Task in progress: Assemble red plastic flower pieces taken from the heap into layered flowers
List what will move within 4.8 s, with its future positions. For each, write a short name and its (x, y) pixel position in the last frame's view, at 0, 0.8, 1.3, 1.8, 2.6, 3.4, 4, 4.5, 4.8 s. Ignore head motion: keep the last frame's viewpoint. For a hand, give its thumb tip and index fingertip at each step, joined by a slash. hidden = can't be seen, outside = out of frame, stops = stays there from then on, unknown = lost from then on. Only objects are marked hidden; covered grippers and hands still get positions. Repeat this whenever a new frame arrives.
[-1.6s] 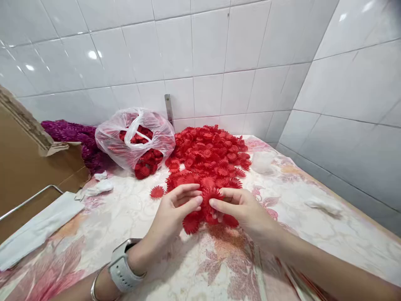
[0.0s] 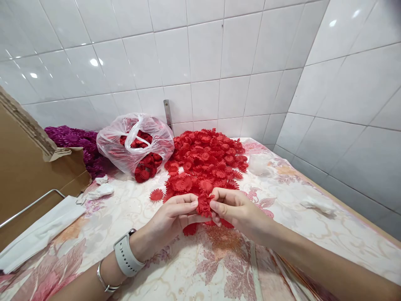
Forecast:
stack of red flower pieces: (204, 204) (195, 195) (196, 203) (173, 183) (199, 199) (205, 206) hidden hidden hidden
left hand: (200, 204)/(204, 208) (194, 194)/(195, 196) (199, 202)/(198, 207) (180, 183)/(181, 179) (202, 195)/(204, 199) (203, 199)/(203, 209) (164, 168)/(162, 158) (123, 158)/(127, 145) (140, 174)/(146, 173)
right hand: (208, 204)/(215, 208) (215, 185)/(216, 185) (232, 174)/(234, 182) (217, 188)/(214, 186) (207, 203)/(208, 204) (219, 179)/(218, 183) (205, 210)/(197, 189) (170, 216)/(163, 208) (180, 194)/(174, 183)

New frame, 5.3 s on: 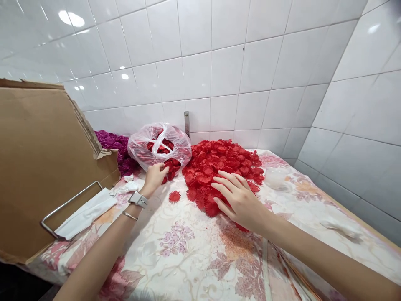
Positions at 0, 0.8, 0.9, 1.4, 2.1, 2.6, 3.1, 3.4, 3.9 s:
stack of red flower pieces: (165, 170) (235, 232) (234, 229) (230, 215) (224, 210) (225, 207) (225, 209) (225, 211) (226, 213)
left hand: (173, 167)/(173, 171) (240, 232)/(234, 233) (238, 227)/(232, 231) (224, 210)/(227, 214) (227, 207)/(234, 212) (221, 204)/(222, 203) (220, 207)/(221, 204) (228, 210)/(232, 207) (231, 213)/(237, 212)
right hand: (217, 197)/(209, 188) (274, 158)/(275, 158) (270, 158)/(271, 156) (271, 159)/(272, 159) (227, 209)/(227, 218) (259, 162)/(255, 161) (267, 156)/(269, 162) (229, 207)/(222, 212) (228, 215)/(229, 224)

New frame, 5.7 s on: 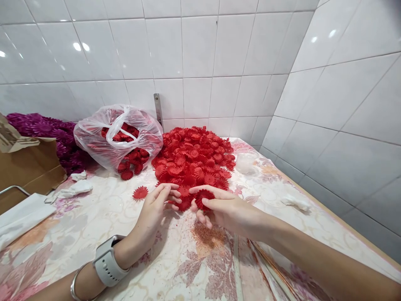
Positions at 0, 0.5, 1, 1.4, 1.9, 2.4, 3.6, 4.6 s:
stack of red flower pieces: (204, 200) (209, 199) (202, 207) (196, 206) (199, 202) (201, 204) stops
left hand: (175, 186)/(179, 189) (175, 185)/(180, 189) (199, 213)/(193, 212) (190, 205)/(190, 210) (192, 200)/(188, 208) (195, 210)/(186, 217) (192, 206)/(192, 202) (195, 211)/(192, 215)
right hand: (199, 201)/(189, 192) (199, 196)/(203, 210) (199, 213)/(205, 219) (196, 211)/(195, 220) (204, 191)/(208, 207) (204, 191)/(208, 205) (193, 204)/(196, 214) (195, 206)/(203, 212)

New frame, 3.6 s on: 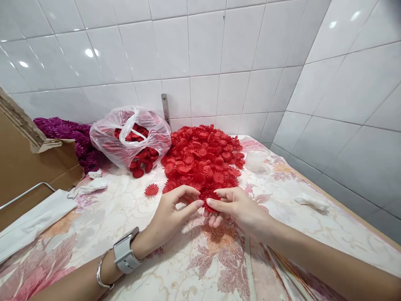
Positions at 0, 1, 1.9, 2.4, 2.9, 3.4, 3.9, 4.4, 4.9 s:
stack of red flower pieces: (210, 201) (211, 202) (206, 198) (207, 201) (226, 177) (213, 195) (210, 200) (210, 202) (205, 197)
left hand: (202, 202)/(202, 199) (205, 207)/(202, 212) (204, 201)/(202, 205) (209, 207)/(209, 209) (188, 187)/(187, 190) (183, 184)/(185, 181) (202, 202)/(203, 198) (201, 203)/(204, 201) (201, 201)/(198, 204)
right hand: (203, 200)/(206, 210) (205, 203)/(213, 209) (209, 196)/(215, 206) (212, 195)/(217, 205) (224, 173)/(225, 179) (207, 194)/(210, 199) (205, 198)/(211, 206) (204, 205)/(208, 207) (207, 199)/(205, 202)

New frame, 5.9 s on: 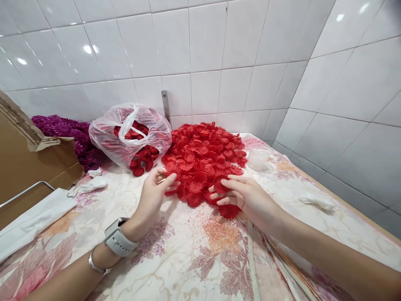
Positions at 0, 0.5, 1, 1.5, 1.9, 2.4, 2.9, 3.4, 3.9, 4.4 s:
stack of red flower pieces: (222, 187) (214, 200) (214, 201) (207, 197) (232, 172) (216, 191) (209, 207) (209, 207) (206, 202) (224, 183)
left hand: (179, 174)/(173, 176) (176, 179)/(175, 172) (210, 204)/(205, 216) (205, 200)/(203, 205) (193, 195)/(189, 202) (181, 182)/(182, 176) (201, 207)/(200, 207) (203, 206)/(206, 204) (202, 200)/(199, 204) (183, 187)/(184, 184)
right hand: (219, 181)/(222, 186) (208, 202)/(220, 206) (207, 203)/(213, 207) (207, 203)/(201, 201) (232, 170)/(230, 173) (213, 191)/(216, 191) (203, 205)/(206, 210) (203, 204)/(206, 210) (204, 202)/(207, 206) (221, 176)/(227, 183)

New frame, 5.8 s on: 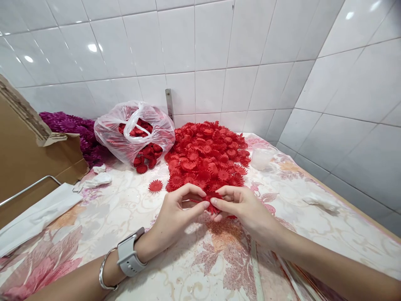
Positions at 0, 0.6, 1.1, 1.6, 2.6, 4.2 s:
stack of red flower pieces: (212, 202) (211, 203) (211, 203) (215, 203) (226, 183) (213, 204)
left hand: (209, 203)/(207, 199) (205, 199)/(207, 195) (205, 197)/(207, 194) (209, 203)/(211, 199) (190, 185)/(187, 187) (206, 202)/(206, 203)
right hand: (208, 200)/(213, 202) (208, 200)/(212, 207) (208, 201)/(212, 207) (206, 206)/(220, 210) (221, 175)/(227, 184) (206, 204)/(216, 209)

